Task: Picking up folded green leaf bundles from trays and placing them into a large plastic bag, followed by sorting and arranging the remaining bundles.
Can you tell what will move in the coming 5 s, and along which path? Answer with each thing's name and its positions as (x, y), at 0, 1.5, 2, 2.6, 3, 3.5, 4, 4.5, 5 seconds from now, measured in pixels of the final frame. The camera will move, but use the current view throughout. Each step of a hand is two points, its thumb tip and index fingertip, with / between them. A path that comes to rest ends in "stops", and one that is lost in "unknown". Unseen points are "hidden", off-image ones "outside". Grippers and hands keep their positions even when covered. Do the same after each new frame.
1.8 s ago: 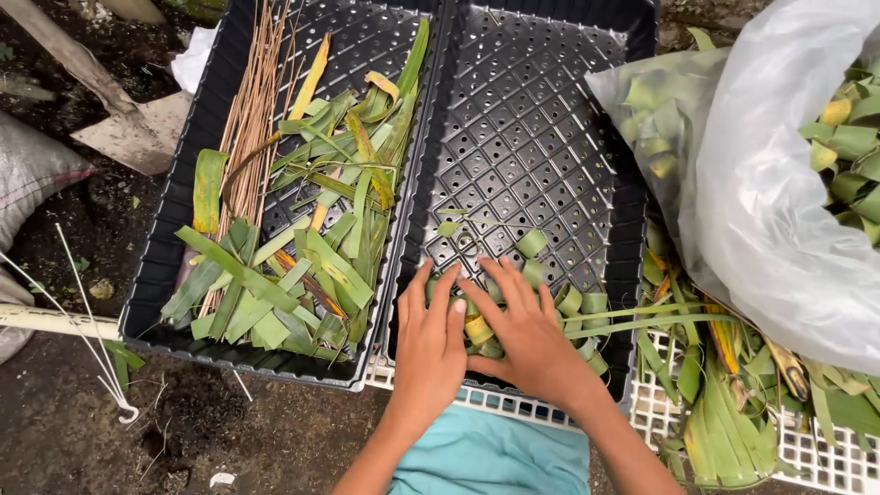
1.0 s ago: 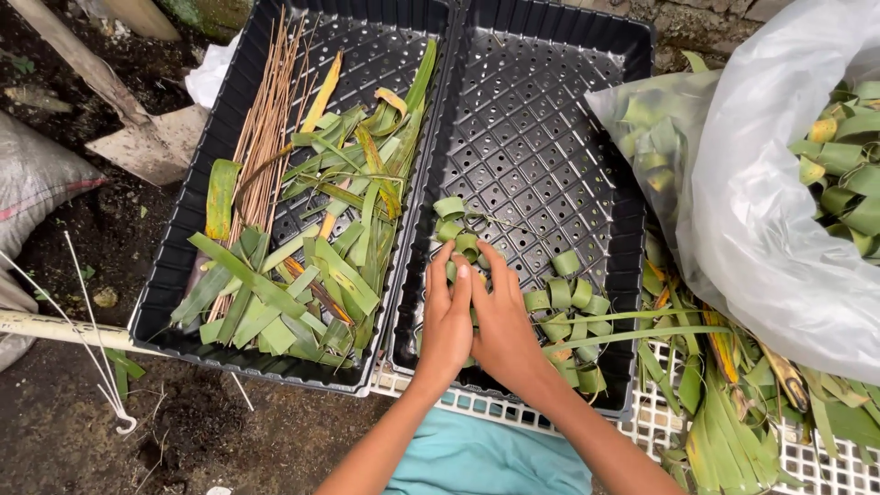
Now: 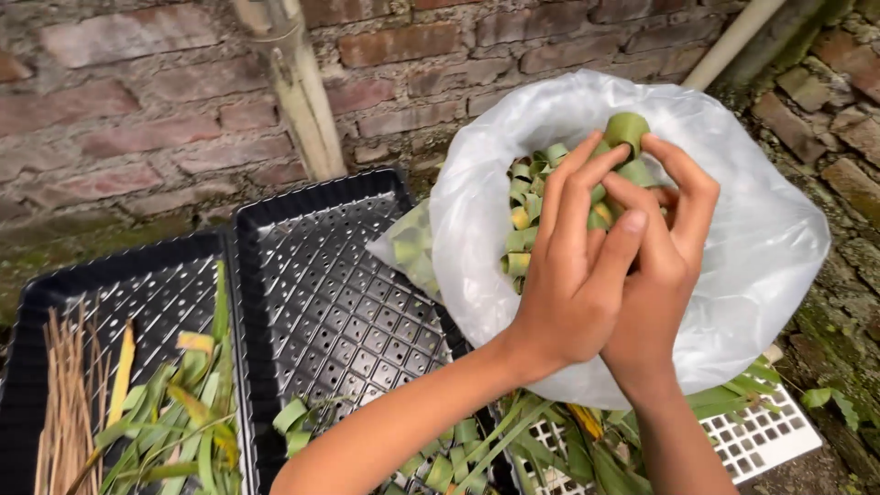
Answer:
bunch of green leaf rings: outside outside outside outside (324, 488) (388, 435) (471, 430) (700, 263) hidden
long narrow green leaf strip: (512, 433) (512, 433) (512, 433) (512, 433) (512, 433) (512, 433) (483, 475) (480, 491) outside
left hand: (634, 219)/(626, 152) outside/(325, 460) outside/(325, 460) outside/(296, 476) outside (411, 489)/outside outside (679, 341)/(705, 321) (498, 392)/(517, 367)
right hand: (577, 238)/(573, 203) (380, 478)/(399, 392) outside/(328, 474) (345, 451)/(315, 443) (383, 413)/(352, 404) (440, 378)/(404, 363) (519, 364)/(471, 342) (767, 225)/(714, 210) (535, 463)/(528, 435)

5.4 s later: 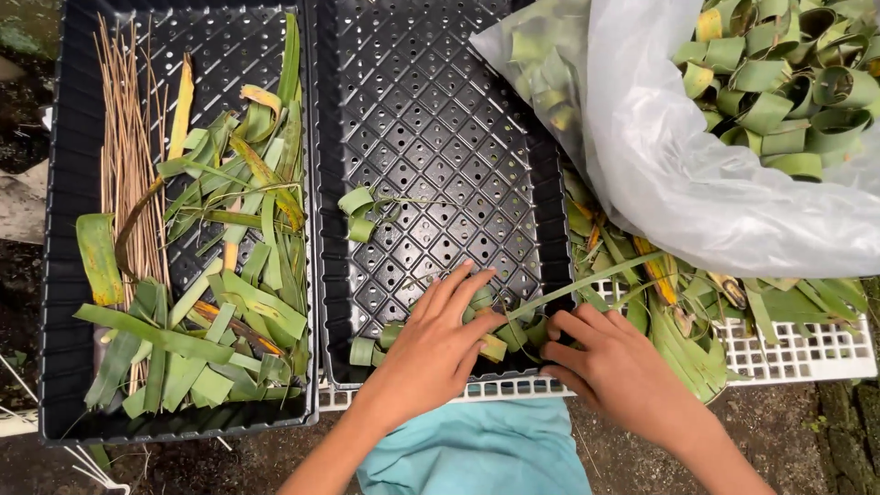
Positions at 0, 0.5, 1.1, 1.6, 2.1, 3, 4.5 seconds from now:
small bunch of green leaf rings: hidden hidden (532, 308) (532, 308) (526, 309) (850, 157) hidden
left hand: (479, 341)/(501, 324) (507, 325)/(499, 312) (520, 312)/(526, 289) (526, 305)/(532, 282) (497, 301)/(510, 297) (836, 149)/(808, 159) (406, 334)/(396, 295)
right hand: (542, 375)/(554, 362) (644, 321)/(637, 278) (688, 321)/(684, 304) (555, 307)/(552, 282) (547, 329)/(555, 313) (815, 172)/outside (438, 320)/(410, 296)

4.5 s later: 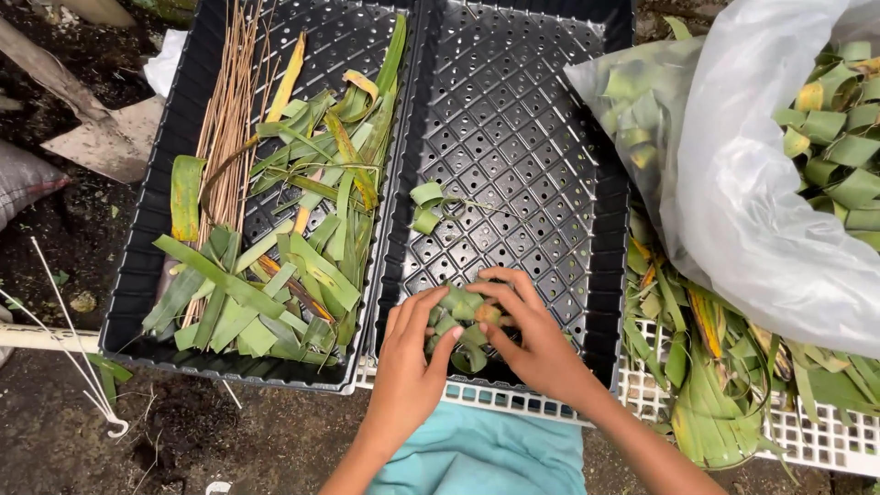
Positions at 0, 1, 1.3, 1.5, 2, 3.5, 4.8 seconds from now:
bunch of green leaf rings: (465, 313) (497, 284) (542, 279) (586, 262) outside hidden hidden
left hand: (456, 328)/(451, 290) (502, 298)/(486, 258) (549, 299)/(561, 266) (576, 287)/(609, 255) outside (819, 121)/(861, 71) (438, 245)/(439, 188)
right hand: (485, 322)/(464, 294) (521, 282)/(501, 249) (558, 271)/(541, 243) (582, 277)/(582, 228) outside outside (481, 243)/(470, 203)

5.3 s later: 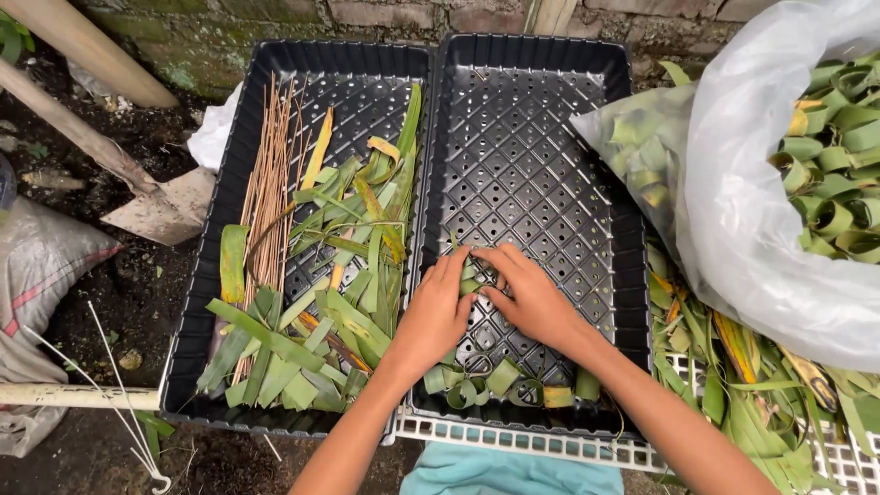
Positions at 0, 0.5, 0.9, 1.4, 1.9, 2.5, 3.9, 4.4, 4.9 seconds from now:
loose green leaf ring: (469, 271) (508, 273) (531, 299) (541, 328) (552, 348) (554, 347) (559, 337) (548, 340) (540, 350)
green leaf ring: (469, 287) (502, 291) (564, 316) (583, 331) (613, 355) (607, 380) (601, 373) (590, 375) (584, 376)
left hand: (469, 295)/(470, 243) (509, 299)/(513, 251) (523, 311)/(536, 282) (536, 333)/(535, 317) (545, 349)/(542, 347) (549, 363)/(550, 362) (547, 349)/(556, 348) (545, 359)/(548, 349) (534, 366)/(536, 369)
right hand: (489, 289)/(475, 254) (499, 277)/(484, 245) (526, 320)/(518, 282) (557, 340)/(542, 310) (568, 364)/(567, 317) (572, 349)/(569, 362) (573, 351)/(570, 357) (560, 353)/(558, 361) (560, 349)/(553, 356)

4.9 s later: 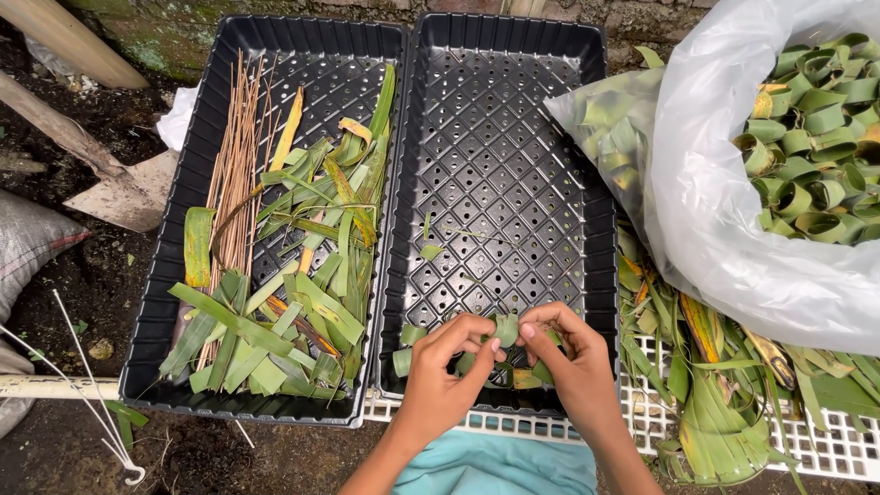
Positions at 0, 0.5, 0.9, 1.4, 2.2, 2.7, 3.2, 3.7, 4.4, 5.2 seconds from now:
loose green leaf ring: (506, 329) (458, 306) (352, 256) (304, 221) stops
green leaf ring: (545, 352) (553, 353) (559, 359) (559, 359) (764, 378) outside hidden hidden hidden hidden
green leaf ring: hidden hidden hidden hidden hidden hidden hidden hidden (469, 344) (508, 330)
left hand: (496, 343)/(497, 345) (457, 319)/(464, 316) (381, 279)/(348, 245) (457, 309)/(457, 273) (673, 331)/(697, 322) outside outside (465, 316)/(470, 295) (441, 353)/(440, 338) (468, 309)/(488, 303)
right hand: (524, 326)/(517, 333) (526, 333)/(530, 347) (537, 333)/(538, 345) (539, 334)/(538, 343) (750, 349)/(735, 348) outside outside (537, 340)/(536, 314) (466, 352)/(463, 338) (511, 328)/(512, 318)

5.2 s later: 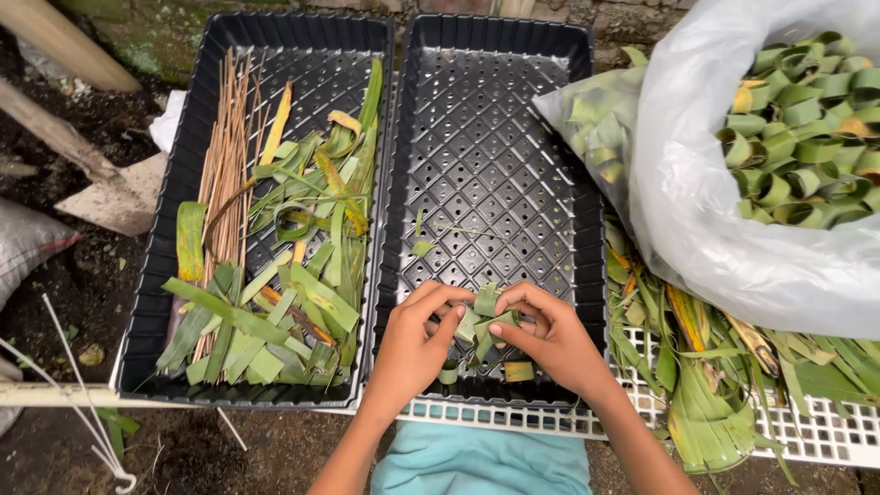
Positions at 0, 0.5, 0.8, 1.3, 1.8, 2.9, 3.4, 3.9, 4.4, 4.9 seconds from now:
green leaf ring: (495, 327) (538, 308) (542, 304) (537, 318) (552, 328) (533, 335) (746, 250) hidden hidden hidden
green leaf ring with pin: (467, 326) (492, 295) hidden hidden hidden (487, 285) (494, 300) (499, 313) (473, 311) (496, 329)
left hand: (455, 308)/(475, 301) (481, 283)/(494, 281) (488, 288)/(500, 275) (528, 317)/(536, 303) (533, 316)/(534, 303) (527, 344)/(524, 313) (543, 296)/(553, 276) (493, 309)/(491, 307) (467, 300)/(474, 289) (482, 313)/(493, 305)
right hand: (499, 326)/(499, 316) (549, 294)/(538, 277) (517, 315)/(529, 278) (519, 337)/(538, 288) (531, 348)/(559, 296) (543, 346)/(538, 358) (744, 275)/(748, 258) unknown

